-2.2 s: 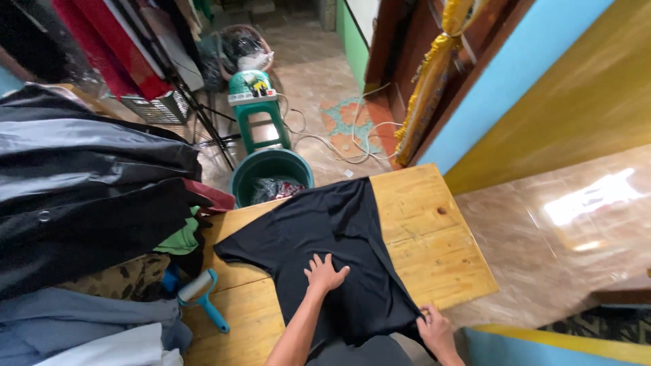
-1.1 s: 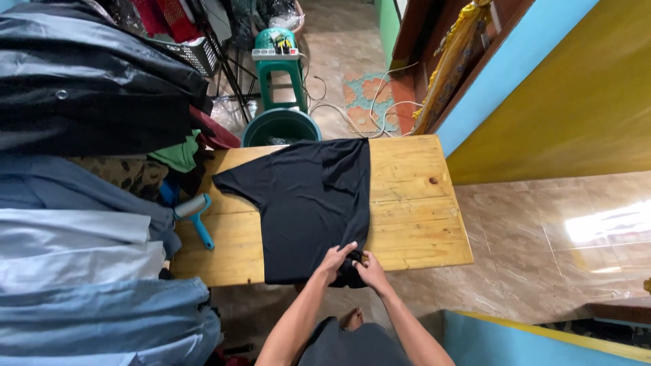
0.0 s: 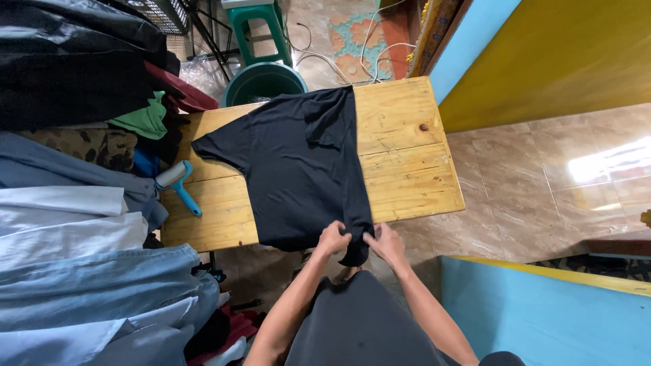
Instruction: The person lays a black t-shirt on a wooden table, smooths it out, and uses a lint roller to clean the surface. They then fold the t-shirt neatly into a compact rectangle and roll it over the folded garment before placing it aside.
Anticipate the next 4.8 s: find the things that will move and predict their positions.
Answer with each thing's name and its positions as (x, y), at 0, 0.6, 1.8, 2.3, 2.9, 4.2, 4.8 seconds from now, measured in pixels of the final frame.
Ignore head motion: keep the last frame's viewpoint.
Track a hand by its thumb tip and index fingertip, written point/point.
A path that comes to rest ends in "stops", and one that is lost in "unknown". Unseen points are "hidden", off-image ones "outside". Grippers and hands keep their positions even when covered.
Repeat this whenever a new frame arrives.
black t-shirt: (300, 165) (298, 162) (287, 163) (285, 163) (279, 155) (292, 167) (289, 168)
left hand: (352, 234)/(344, 228) (284, 222)/(277, 204) (306, 154)/(297, 149) (303, 152)/(299, 157) (294, 147)/(292, 153) (275, 123)/(272, 126) (259, 126)/(255, 129)
right hand: (365, 235)/(373, 234) (362, 197)/(370, 194) (307, 120)/(296, 108) (294, 124)/(292, 120) (286, 115)/(282, 113) (334, 116)/(330, 114) (323, 112)/(324, 110)

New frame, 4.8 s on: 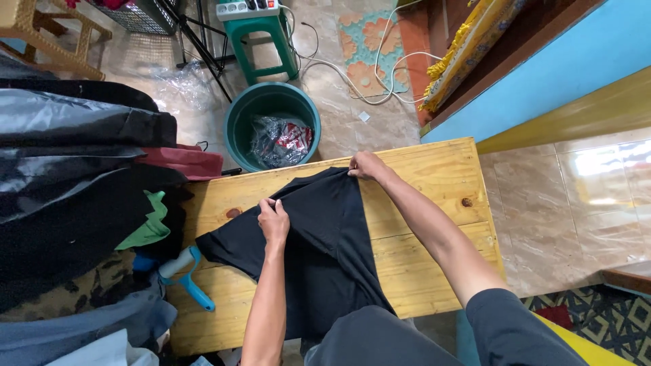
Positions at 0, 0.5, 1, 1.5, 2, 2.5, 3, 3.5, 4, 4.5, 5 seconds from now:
black t-shirt: (313, 247) (305, 248) (307, 233) (308, 232) (307, 238) (304, 239) (302, 242) (309, 238) (316, 241) (309, 254) (309, 254)
left hand: (278, 202)/(274, 204) (276, 199)/(272, 200) (311, 240)/(304, 219) (286, 203)/(275, 199) (281, 194)/(273, 192) (284, 190)/(281, 191) (281, 193)/(274, 188) (349, 265)/(342, 239) (352, 265)/(341, 240) (377, 315)/(374, 306) (374, 312)/(363, 295)
right hand: (348, 174)/(349, 170) (347, 166)/(349, 166) (347, 153)/(344, 146) (294, 245)/(297, 235) (295, 237)/(300, 226) (299, 230)/(299, 224) (297, 244)/(297, 236) (374, 304)/(386, 295) (382, 317)/(385, 321) (373, 318)/(374, 307) (369, 323)/(376, 305)

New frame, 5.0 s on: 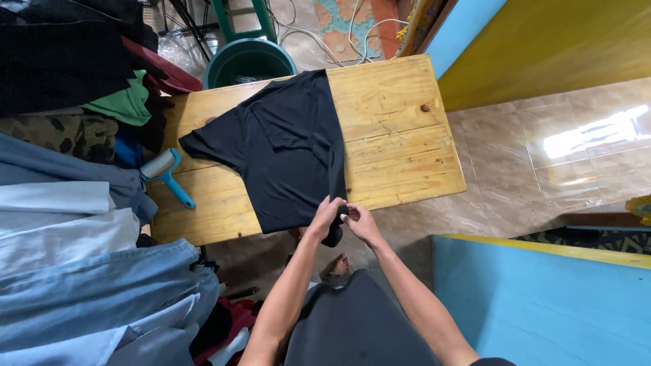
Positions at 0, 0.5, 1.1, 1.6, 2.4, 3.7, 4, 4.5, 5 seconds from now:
black t-shirt: (284, 153) (286, 152) (290, 154) (290, 156) (296, 155) (292, 155) (296, 143) (295, 134) (292, 137)
left hand: (344, 200)/(336, 196) (329, 206)/(328, 192) (335, 225)/(323, 215) (326, 218)/(325, 221) (312, 216)/(309, 211) (289, 137)/(279, 117) (291, 125)/(279, 105) (283, 123)/(269, 101) (318, 171)/(307, 150)
right hand: (341, 215)/(348, 203) (360, 201)/(360, 201) (365, 216)/(366, 214) (352, 211)/(356, 212) (358, 215)/(366, 216) (315, 94)/(325, 82) (314, 79)/(323, 64) (336, 129)/(341, 113) (340, 202)/(344, 176)

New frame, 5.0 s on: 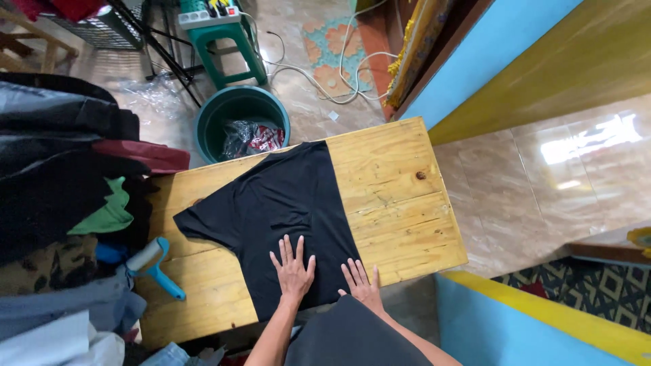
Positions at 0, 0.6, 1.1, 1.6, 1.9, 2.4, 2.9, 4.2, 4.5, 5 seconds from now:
black t-shirt: (285, 222) (286, 230) (293, 231) (288, 230) (287, 232) stops
left hand: (314, 257)/(302, 236) (282, 237)/(271, 221) (272, 195)/(265, 183) (265, 185)/(264, 184) (274, 175)/(270, 170) (302, 176)/(304, 169) (324, 166)/(323, 163) (295, 172)/(289, 171) (306, 170)/(305, 161) (326, 176)/(310, 153)
right hand: (339, 288)/(341, 264) (299, 243)/(300, 234) (278, 235)/(279, 221) (280, 228)/(278, 225) (282, 224)/(285, 220) (313, 211)/(318, 209) (328, 208)/(332, 215) (309, 247)/(305, 223) (311, 228)/(318, 206) (312, 228)/(326, 204)

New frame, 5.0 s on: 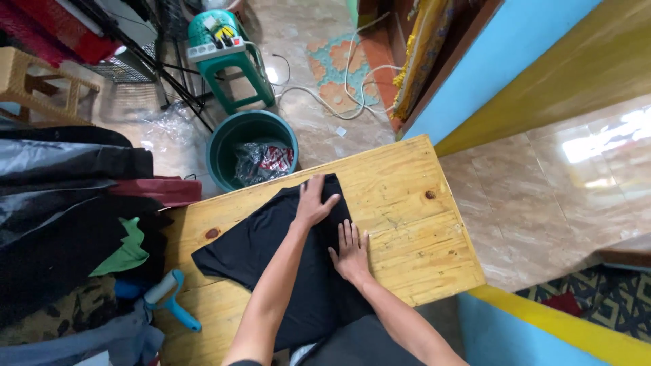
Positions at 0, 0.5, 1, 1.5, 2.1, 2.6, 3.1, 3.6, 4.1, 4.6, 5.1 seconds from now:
black t-shirt: (299, 256) (296, 255) (296, 255) (296, 255) (296, 255) (296, 255) (296, 255) (296, 255) (299, 255) (299, 246) (294, 244)
blue lint roller: (169, 301) (169, 301) (170, 289) (325, 250) (318, 205) (326, 185) (316, 260) (315, 257) (246, 272) (242, 232) (215, 307)
left hand: (338, 197)/(322, 174) (201, 310)/(165, 321) (195, 298)/(188, 305) (333, 269)/(327, 274) (329, 217)/(328, 216) (334, 194)/(337, 198) (316, 273)/(329, 277) (309, 267)/(317, 279) (241, 289)/(261, 288) (238, 241)/(253, 242) (230, 311)/(232, 324)
right hand: (328, 249)/(340, 224) (319, 246)/(329, 221) (324, 246)/(328, 224) (333, 258)/(344, 235) (338, 265)/(343, 237) (339, 267)/(344, 239) (347, 260)/(343, 236) (347, 261)/(344, 235) (318, 243)/(318, 221) (308, 204)/(308, 184) (394, 293)/(396, 295)

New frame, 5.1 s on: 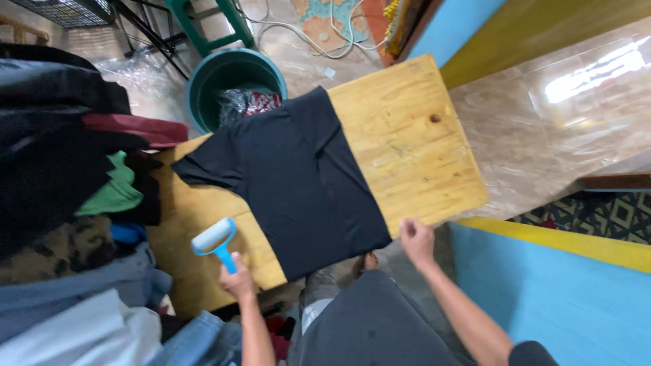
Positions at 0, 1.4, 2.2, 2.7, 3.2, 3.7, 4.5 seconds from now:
black t-shirt: (295, 183) (295, 183) (295, 183) (316, 177) (332, 175) (336, 174) (353, 174)
blue lint roller: (221, 249) (346, 175) (251, 242) (203, 258) (195, 263) stops
left hand: (236, 252)/(240, 265) (352, 185)/(358, 185) (264, 251)/(263, 252) (216, 261)/(217, 270) (250, 199)/(229, 201) (254, 175)/(252, 180) (306, 164)/(301, 160)
right hand: (400, 221)/(402, 224) (414, 269)/(413, 266) (345, 209)/(343, 193) (359, 211)/(359, 188) (363, 186)/(361, 175) (282, 195)/(274, 175) (352, 156)/(350, 149)

